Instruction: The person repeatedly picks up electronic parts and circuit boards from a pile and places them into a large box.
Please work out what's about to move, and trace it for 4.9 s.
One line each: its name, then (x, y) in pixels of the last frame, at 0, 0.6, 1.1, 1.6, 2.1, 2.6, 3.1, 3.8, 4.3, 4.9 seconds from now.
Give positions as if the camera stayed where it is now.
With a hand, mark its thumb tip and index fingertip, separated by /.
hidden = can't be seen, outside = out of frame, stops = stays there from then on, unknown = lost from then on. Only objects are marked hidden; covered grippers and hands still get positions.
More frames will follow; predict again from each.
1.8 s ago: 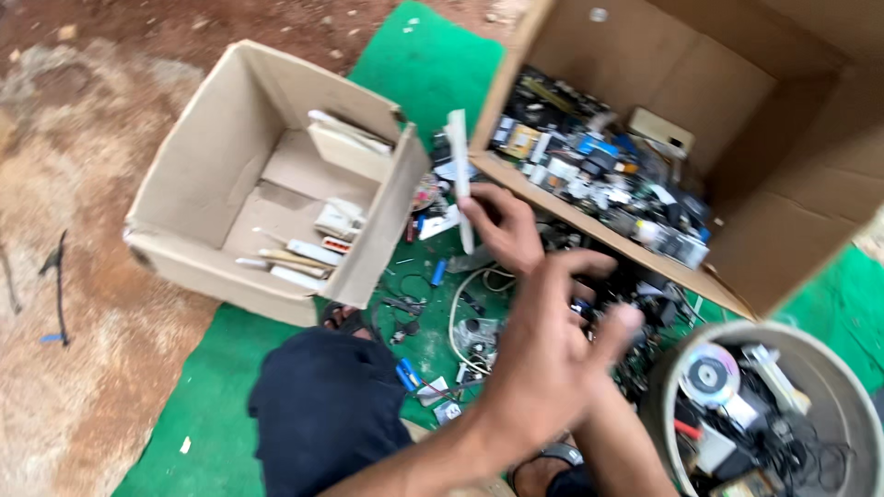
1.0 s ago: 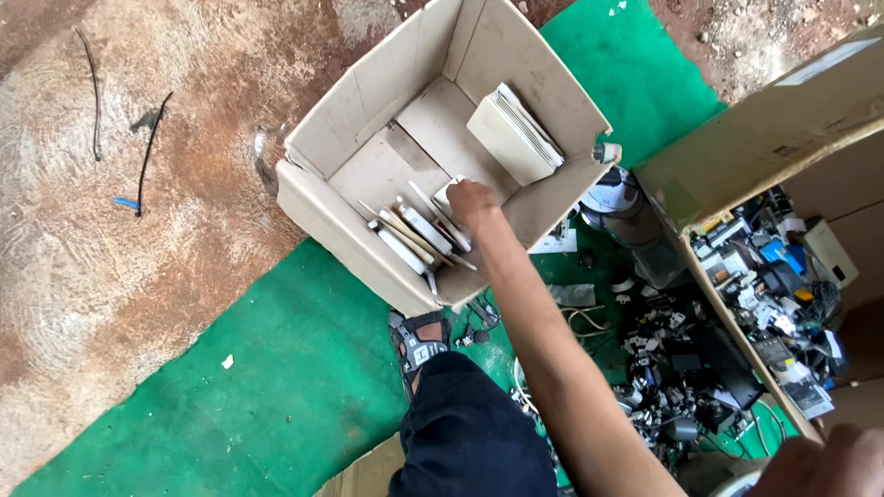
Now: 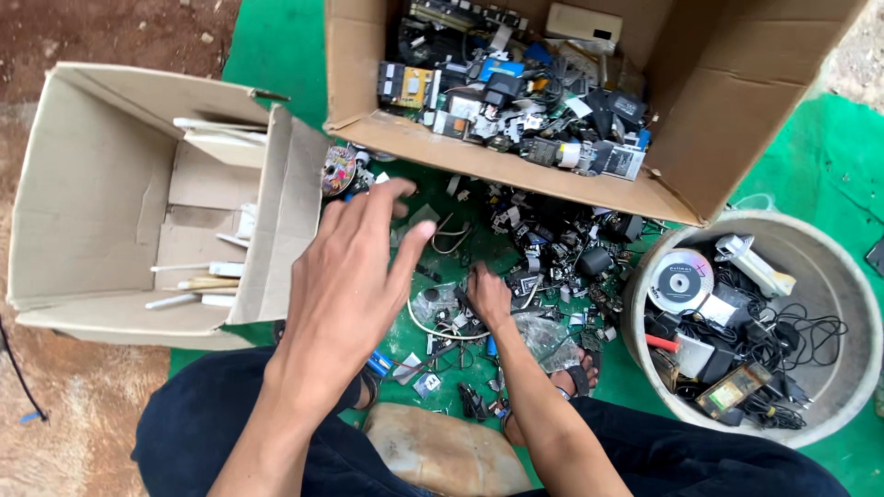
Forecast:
small module with blue-tipped ribbon cable: hidden hidden (459, 208) (486, 232) (529, 273) (542, 295) (557, 321) (543, 106) (560, 113) hidden
left hand: (427, 229)/(413, 196) (424, 255)/(403, 216) (417, 256)/(406, 221) (496, 242)/(476, 203) (519, 282)/(517, 217) (536, 315)/(543, 255) (545, 329)/(572, 294) (454, 244)/(431, 195) (412, 186)/(394, 151) (443, 195)/(428, 163)
right hand: (474, 272)/(474, 273) (459, 200)/(460, 198) (465, 218)/(471, 209) (492, 254)/(498, 236) (559, 312)/(576, 301) (555, 332)/(587, 280) (563, 350)/(604, 314) (552, 112)/(561, 106) (560, 109)/(564, 100) (461, 306)/(453, 310)

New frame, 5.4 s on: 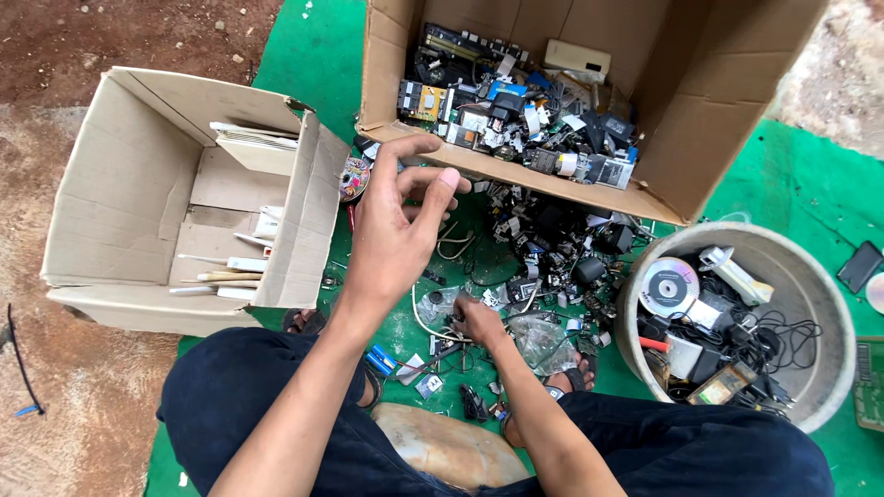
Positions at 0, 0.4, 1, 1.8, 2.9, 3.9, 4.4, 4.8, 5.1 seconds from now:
small dark electronic module: (459, 320) (490, 263) (575, 232) (583, 225) (584, 241) (482, 84) hidden hidden hidden
small green circuit board with metal bracket: hidden hidden hidden hidden hidden hidden hidden (438, 339) (456, 282)
left hand: (449, 177)/(438, 149) (477, 192)/(462, 164) (564, 237)/(561, 220) (558, 232)/(563, 215) (550, 234)/(560, 213) (352, 128)/(346, 97) (394, 120)/(386, 95) (394, 130)/(388, 103) (419, 161)/(415, 129)
right hand: (455, 330)/(459, 312) (479, 272)/(487, 251) (592, 248)/(593, 210) (605, 242)/(599, 220) (597, 260)/(611, 222) (470, 93)/(485, 82) (428, 299)/(426, 301) (441, 337)/(438, 334) (449, 299)/(449, 287)

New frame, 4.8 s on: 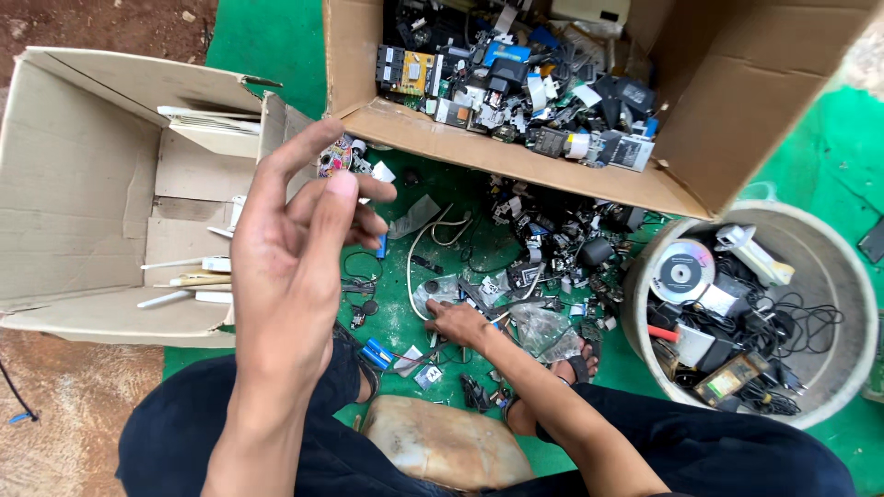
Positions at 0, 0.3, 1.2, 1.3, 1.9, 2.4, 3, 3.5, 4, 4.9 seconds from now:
small green circuit board with metal bracket: (434, 331) (449, 281) (588, 276) (592, 272) (601, 279) (608, 280) (627, 308) (616, 309) (509, 119) hidden
left hand: (347, 180)/(340, 129) (385, 219)/(379, 167) (570, 293)/(559, 254) (574, 294)/(563, 252) (574, 296)/(570, 258) (573, 294)/(576, 260) (594, 323)/(598, 276) (583, 328)/(589, 277) (457, 295)/(451, 232) (368, 234)/(366, 198)
right hand: (436, 329)/(433, 326) (443, 300)/(442, 286) (625, 287)/(609, 260) (628, 284)/(615, 256) (638, 284)/(626, 266) (642, 282)/(641, 271) (660, 320)/(672, 281) (650, 316)/(676, 272) (528, 114)/(531, 101) (492, 217)/(499, 195)

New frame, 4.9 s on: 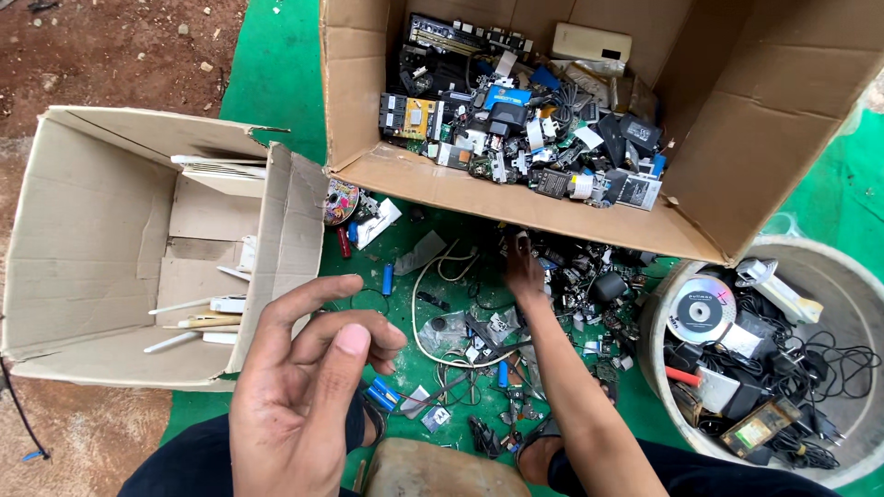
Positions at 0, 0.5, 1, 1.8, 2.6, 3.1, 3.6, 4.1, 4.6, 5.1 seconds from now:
circuit module with white ribbon cable: (522, 244) (520, 249) (516, 274) (604, 348) (611, 348) (616, 364) (619, 400) (613, 402) (593, 354) (496, 157)
left hand: (350, 332)/(352, 287) (356, 333)/(363, 286) (454, 319)/(449, 283) (571, 358)/(555, 311) (584, 376)/(558, 329) (585, 388)/(567, 352) (591, 401)/(585, 362) (586, 398)/(580, 364) (541, 398)/(535, 349) (350, 369)/(342, 310)
right hand: (499, 257)/(506, 235) (515, 264)/(524, 253) (524, 288)/(537, 263) (661, 398)/(642, 346) (653, 395)/(638, 353) (656, 401)/(646, 363) (680, 407)/(670, 372) (671, 413)/(670, 377) (640, 359)/(640, 319) (506, 148)/(511, 134)

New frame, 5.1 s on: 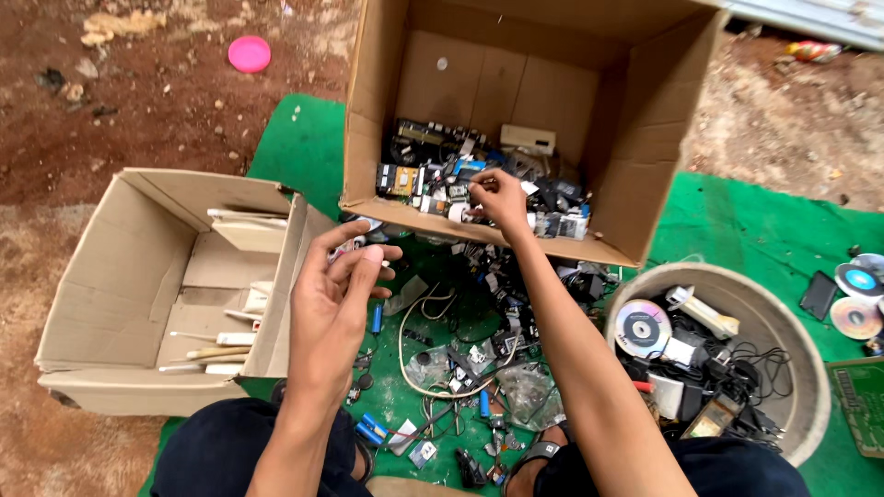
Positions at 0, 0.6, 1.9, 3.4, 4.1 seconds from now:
circuit module with white ribbon cable: (460, 193) (431, 196) stops
metal-backed module with grey ribbon cable: hidden hidden (473, 279) (535, 278) (537, 286)
left hand: (371, 251)/(365, 227) (341, 268)/(342, 252) (454, 269)/(443, 251) (532, 285)/(512, 259) (535, 301)/(517, 265)
right hand: (466, 185)/(470, 178) (453, 235)/(453, 241) (463, 298)/(485, 270) (558, 296)/(556, 275) (561, 295)/(561, 276)

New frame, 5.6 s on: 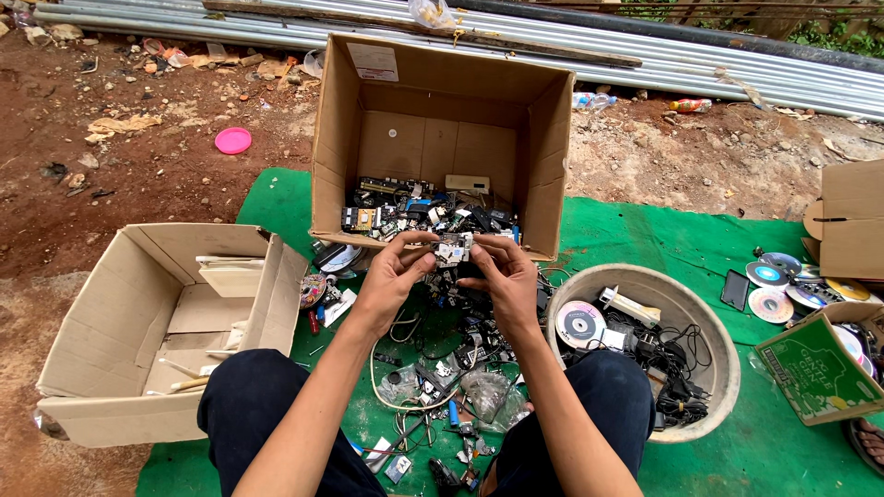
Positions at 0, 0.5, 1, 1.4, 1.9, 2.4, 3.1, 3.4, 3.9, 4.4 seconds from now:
metal-backed module with grey ribbon cable: (453, 250) (443, 257) (415, 223) (373, 213) stops
silver module with curved white ribbon cable: hidden hidden hidden hidden hidden hidden hidden (433, 293) (412, 277) (454, 229)
left hand: (434, 255)/(436, 235) (424, 251)/(432, 252) (353, 232)/(347, 235) (299, 234)/(300, 235) (310, 248)/(307, 244) (323, 247)/(320, 243) (331, 240)/(328, 237) (338, 228)/(337, 229) (379, 231)/(372, 226) (440, 224)/(440, 220)
right hand: (475, 250)/(477, 236) (466, 252)/(468, 245) (427, 216)/(430, 213) (380, 202)/(378, 203) (395, 279)/(396, 289) (451, 307)/(453, 302) (427, 295)/(427, 290) (430, 299)/(429, 294) (420, 263)/(421, 265) (472, 234)/(473, 237)

